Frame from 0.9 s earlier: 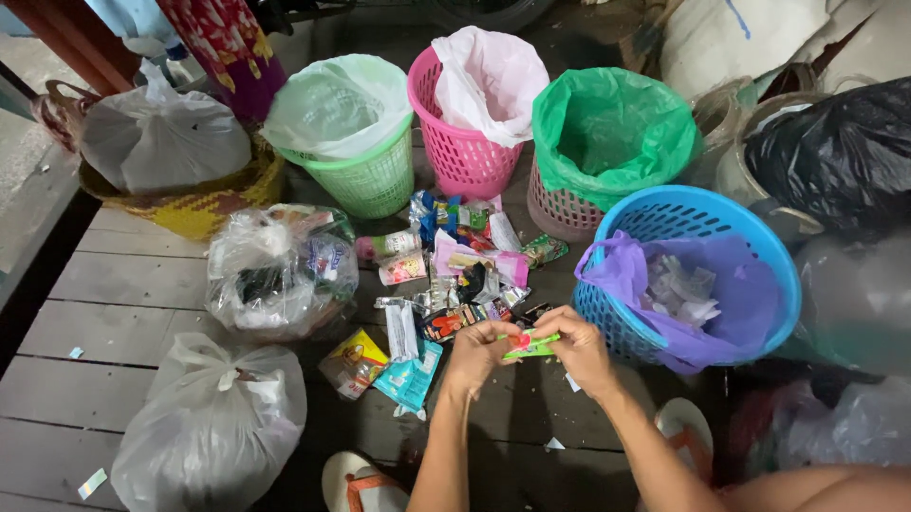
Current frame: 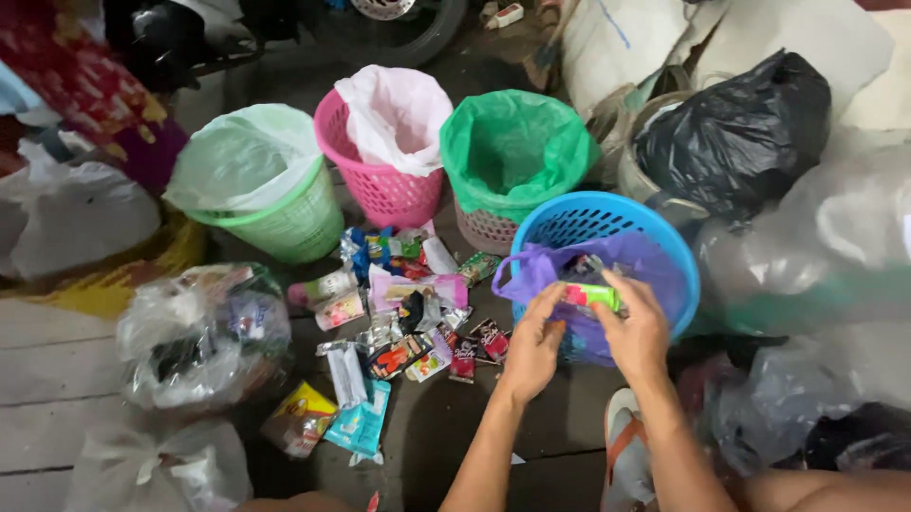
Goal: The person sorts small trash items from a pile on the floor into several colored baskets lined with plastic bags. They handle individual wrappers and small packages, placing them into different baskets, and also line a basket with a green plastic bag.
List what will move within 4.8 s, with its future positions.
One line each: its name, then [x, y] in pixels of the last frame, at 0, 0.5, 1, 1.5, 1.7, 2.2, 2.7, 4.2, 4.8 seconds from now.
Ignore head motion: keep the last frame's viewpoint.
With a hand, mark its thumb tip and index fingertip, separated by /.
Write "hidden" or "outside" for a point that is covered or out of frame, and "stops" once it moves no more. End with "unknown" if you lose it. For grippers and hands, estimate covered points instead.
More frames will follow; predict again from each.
green and red wrapper: [591, 296] [595, 275] stops
black and white wrapper: [417, 309] [417, 309] [417, 309] [420, 306] [424, 321] [429, 328] [451, 329] [496, 302] [526, 305]
left hand: [561, 324]/[565, 285] [501, 317]/[511, 305] [400, 350]/[398, 332] [416, 336]/[407, 303] [425, 330]/[419, 315] [408, 329]/[402, 317] [447, 331]/[440, 331] [477, 318]/[484, 304] [515, 321]/[513, 308]
right hand: [598, 303]/[604, 272] [559, 298]/[547, 287] [465, 333]/[452, 317] [441, 327]/[453, 302] [435, 328]/[436, 313] [454, 332]/[440, 335] [488, 340]/[462, 345] [501, 326]/[507, 320] [529, 327]/[529, 319]

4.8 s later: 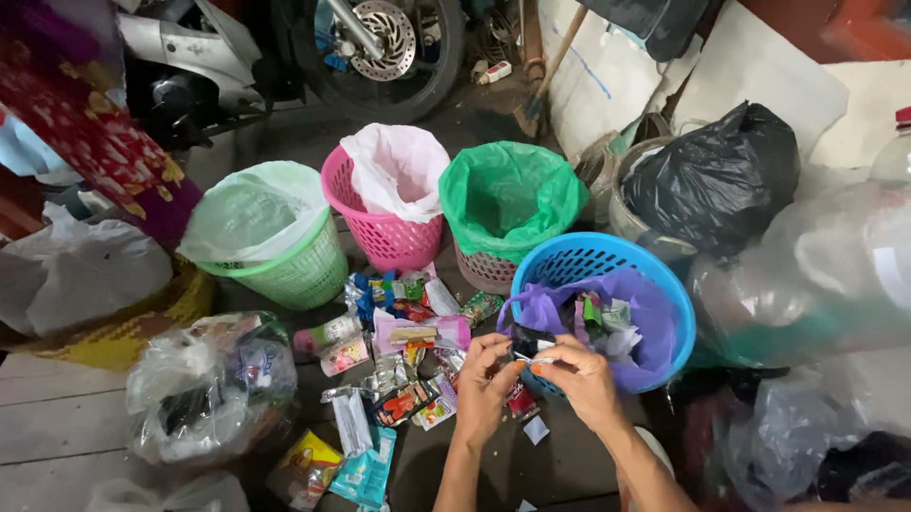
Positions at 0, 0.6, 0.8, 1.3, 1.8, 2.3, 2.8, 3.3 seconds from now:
black and white wrapper: [530, 346] [590, 330] [590, 336] [606, 344] stops
pink wafer wrapper: [420, 333] [420, 333] [420, 333] [420, 333] [420, 333] [410, 334] [408, 326] [397, 331]
white wrapper: [441, 297] [441, 297] [441, 297] [441, 297] [441, 297] [441, 297] [436, 313] [438, 370]
left hand: [520, 364]/[518, 351] [566, 328]/[574, 310] [562, 331]/[576, 318] [433, 351]/[436, 343] [413, 385]/[409, 366] [421, 353]/[416, 330] [410, 346]/[407, 334] [421, 357]/[407, 355]
right hand: [534, 368]/[534, 360] [601, 334]/[600, 317] [597, 339]/[600, 319] [513, 336]/[499, 326] [469, 373]/[456, 354] [440, 325]/[442, 322] [450, 348]/[452, 327] [445, 380]/[444, 343]

